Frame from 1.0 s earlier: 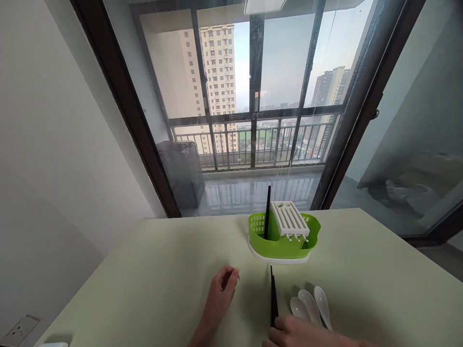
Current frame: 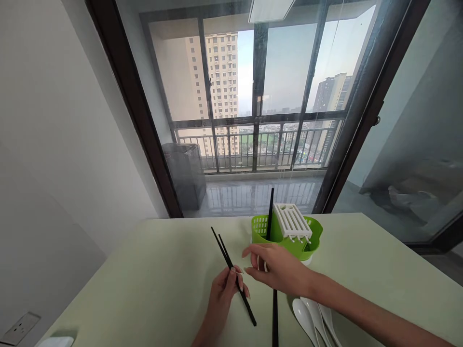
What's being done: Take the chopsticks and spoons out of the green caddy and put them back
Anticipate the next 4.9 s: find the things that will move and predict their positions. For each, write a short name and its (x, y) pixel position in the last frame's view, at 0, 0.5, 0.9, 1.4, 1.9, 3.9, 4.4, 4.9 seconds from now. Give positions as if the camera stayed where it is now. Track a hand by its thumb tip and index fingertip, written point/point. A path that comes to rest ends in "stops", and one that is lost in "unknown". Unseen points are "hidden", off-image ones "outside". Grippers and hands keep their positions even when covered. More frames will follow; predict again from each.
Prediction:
pair of black chopsticks: (234, 276) (247, 278) (254, 278) (280, 195) (268, 215) stops
pair of black chopsticks: (275, 320) (275, 320) (275, 320) (275, 320) (275, 320) hidden (266, 300) (268, 273)
left hand: (236, 270)/(241, 281) (247, 286)/(255, 297) (254, 289)/(263, 296) (234, 270)/(244, 268) (238, 272)/(249, 279) (243, 274)/(250, 285) (245, 276)/(252, 286) (263, 298)/(270, 303)
right hand: (250, 272)/(243, 262) (243, 265)/(261, 278) (255, 266)/(260, 279) (287, 177)/(294, 193) (265, 197)/(271, 209) unknown

